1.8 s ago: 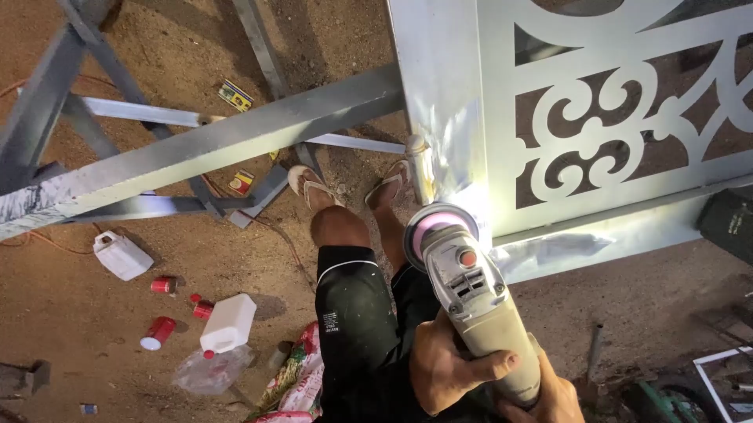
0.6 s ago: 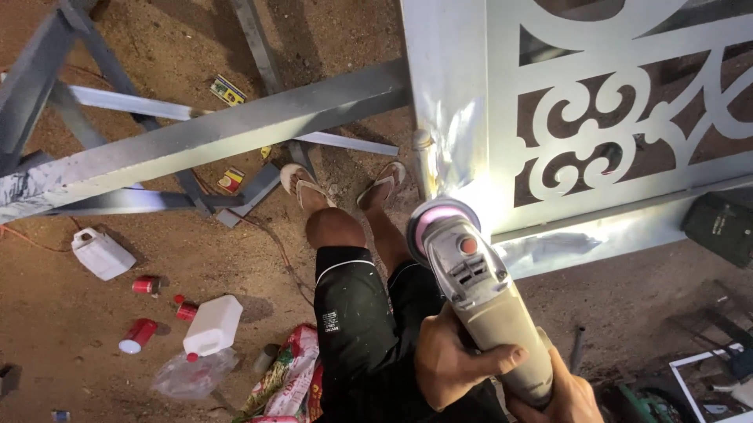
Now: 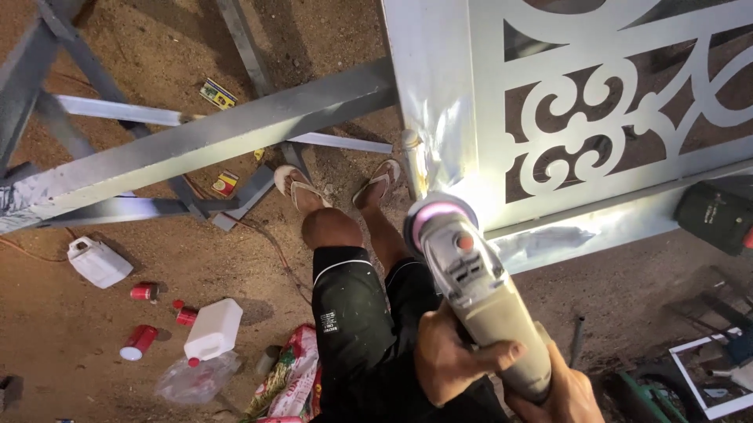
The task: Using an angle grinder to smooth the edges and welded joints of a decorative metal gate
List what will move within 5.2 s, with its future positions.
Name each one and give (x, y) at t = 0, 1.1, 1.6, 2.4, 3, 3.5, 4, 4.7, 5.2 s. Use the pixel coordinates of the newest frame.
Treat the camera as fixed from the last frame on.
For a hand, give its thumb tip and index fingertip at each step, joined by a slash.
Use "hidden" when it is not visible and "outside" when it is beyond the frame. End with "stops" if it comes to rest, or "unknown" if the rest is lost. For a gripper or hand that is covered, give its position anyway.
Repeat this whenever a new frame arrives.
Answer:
gray angle grinder with pink disc: (480, 294) (499, 250) (502, 246) (495, 234) (516, 276) (486, 286) (461, 295) (455, 239) (454, 230)
left hand: (515, 347)/(490, 311) (532, 310)/(526, 273) (532, 308)/(524, 272) (535, 292)/(526, 263) (573, 339)/(547, 304) unknown
right hand: (510, 390)/(536, 321) (522, 348)/(570, 296) (527, 345)/(576, 293) (527, 327)/(564, 272) (519, 363)/(551, 309) unknown

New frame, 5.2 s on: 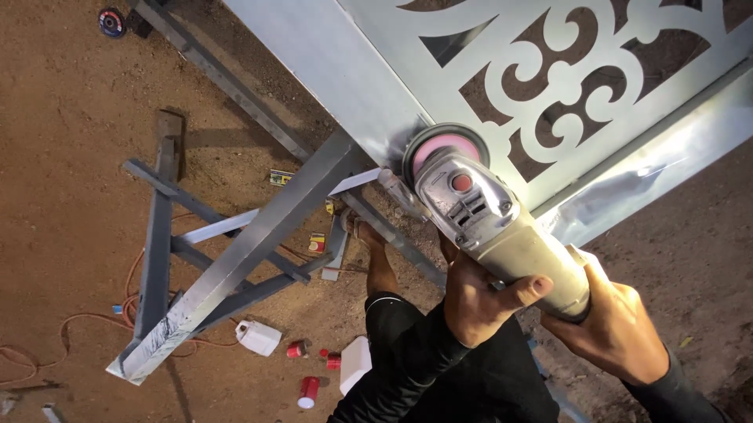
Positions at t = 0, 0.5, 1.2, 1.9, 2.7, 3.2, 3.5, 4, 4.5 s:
gray angle grinder with pink disc: (494, 228) (498, 232) (498, 238) (508, 260) (498, 238) (489, 237) (495, 226) (519, 304) (510, 293)
left hand: (545, 282)/(509, 218) (552, 290)/(520, 232) (552, 291)/(532, 249) (556, 315)/(539, 287) (547, 292)/(533, 254) (540, 292)/(515, 251) (538, 280)/(503, 222) (546, 366)/(510, 310) (523, 366)/(495, 321)
right hand: (548, 318)/(566, 250) (552, 327)/(568, 256) (547, 332)/(567, 264) (553, 350)/(574, 281) (547, 333)/(568, 264) (542, 327)/(563, 259) (547, 325)/(569, 255) (561, 393)/(583, 326) (536, 392)/(569, 328)

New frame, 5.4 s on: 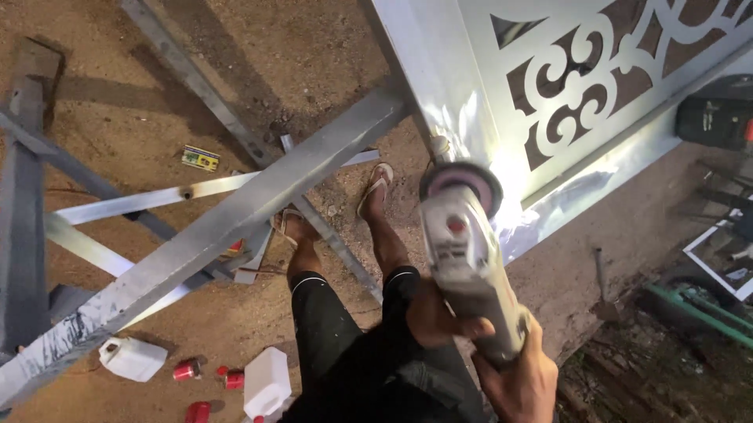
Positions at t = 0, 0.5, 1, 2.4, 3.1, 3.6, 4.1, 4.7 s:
gray angle grinder with pink disc: (472, 263) (463, 268) (448, 281) (522, 324) (479, 319) (478, 290) (471, 282) (474, 298)
left hand: (489, 327)/(486, 290) (450, 316)/(458, 257) (455, 322)/(460, 278) (593, 379)/(530, 329) (535, 375)/(470, 331) (530, 341)/(471, 302) (530, 332)/(468, 292) (540, 343)/(470, 301)
right hand: (478, 355)/(525, 313) (454, 356)/(507, 317) (435, 358)/(485, 325) (511, 397)/(518, 359) (440, 391)/(461, 377) (440, 375)/(468, 358) (432, 372)/(463, 350) (439, 387)/(469, 361)

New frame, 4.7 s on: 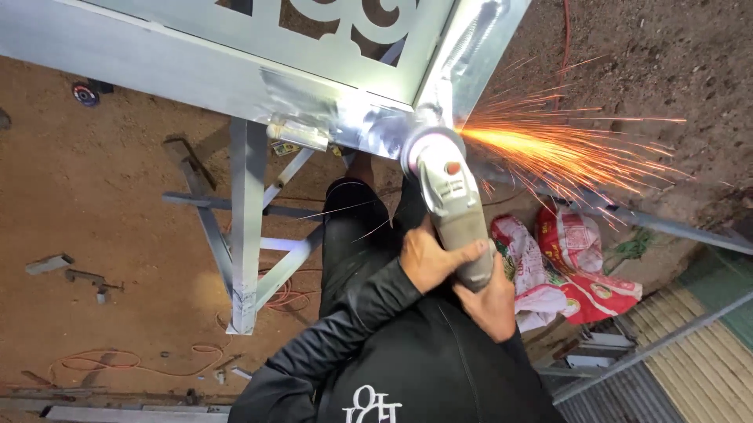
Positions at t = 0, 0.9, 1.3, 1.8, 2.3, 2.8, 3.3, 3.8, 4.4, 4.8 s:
gray angle grinder with pink disc: (453, 206) (463, 220) (456, 218) (449, 207) (466, 234) (450, 217) (449, 213) (473, 246) (451, 216) (451, 214)
left hand: (480, 244)/(441, 215) (486, 260)/(450, 228) (484, 251)/(444, 223) (481, 246)/(441, 219) (492, 271)/(455, 242) (480, 251)/(444, 223) (481, 248)/(443, 220) (496, 280)/(461, 250) (481, 251)/(446, 226) (481, 250)/(447, 222)
right hand: (452, 281)/(484, 252) (461, 295)/(492, 268) (453, 296)/(492, 260) (450, 290)/(489, 254) (474, 308)/(506, 277) (457, 293)/(487, 267) (458, 292)/(485, 266) (492, 321)/(516, 291) (459, 293)/(486, 264) (457, 294)/(486, 272)

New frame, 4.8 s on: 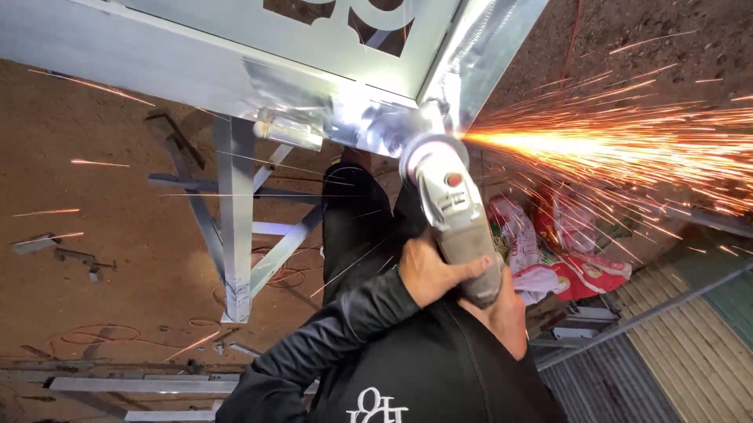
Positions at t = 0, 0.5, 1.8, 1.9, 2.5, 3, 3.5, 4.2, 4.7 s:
gray angle grinder with pink disc: (455, 217) (472, 244) (456, 204) (459, 218) (451, 194) (458, 200) (468, 238) (454, 211) (468, 252)
left hand: (488, 263)/(451, 227) (500, 289)/(466, 252) (490, 248)/(450, 214) (492, 259)/(458, 228) (488, 243)/(446, 205) (494, 248)/(453, 212) (499, 278)/(463, 247) (494, 256)/(456, 224) (500, 294)/(462, 259)
right hand: (459, 299)/(489, 275) (485, 319)/(513, 285) (459, 286)/(494, 253) (461, 296)/(497, 265) (455, 280)/(490, 251) (460, 285)/(494, 257) (479, 306)/(508, 274) (461, 289)/(491, 259) (476, 331)/(507, 298)

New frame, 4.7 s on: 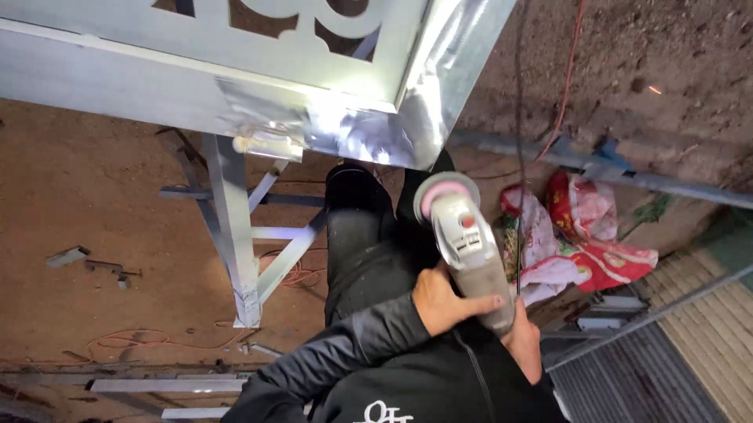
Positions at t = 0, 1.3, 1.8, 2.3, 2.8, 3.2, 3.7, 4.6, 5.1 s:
gray angle grinder with pink disc: (469, 251) (473, 242) (458, 225) (449, 196) (455, 173) (461, 185) (436, 210) (440, 199) (450, 220)
left hand: (497, 297)/(460, 261) (504, 290)/(466, 248) (495, 269)/(456, 236) (492, 249)/(450, 214) (492, 227)/(450, 189) (492, 240)/(456, 205) (461, 262)/(426, 223) (469, 253)/(437, 219) (479, 271)/(454, 234)
right hand: (483, 331)/(515, 295) (486, 315)/(518, 280) (461, 304)/(494, 269) (460, 285)/(493, 251) (460, 265)/(498, 234) (465, 274)/(501, 235) (447, 288)/(482, 254) (450, 287)/(485, 255) (465, 300)/(496, 265)

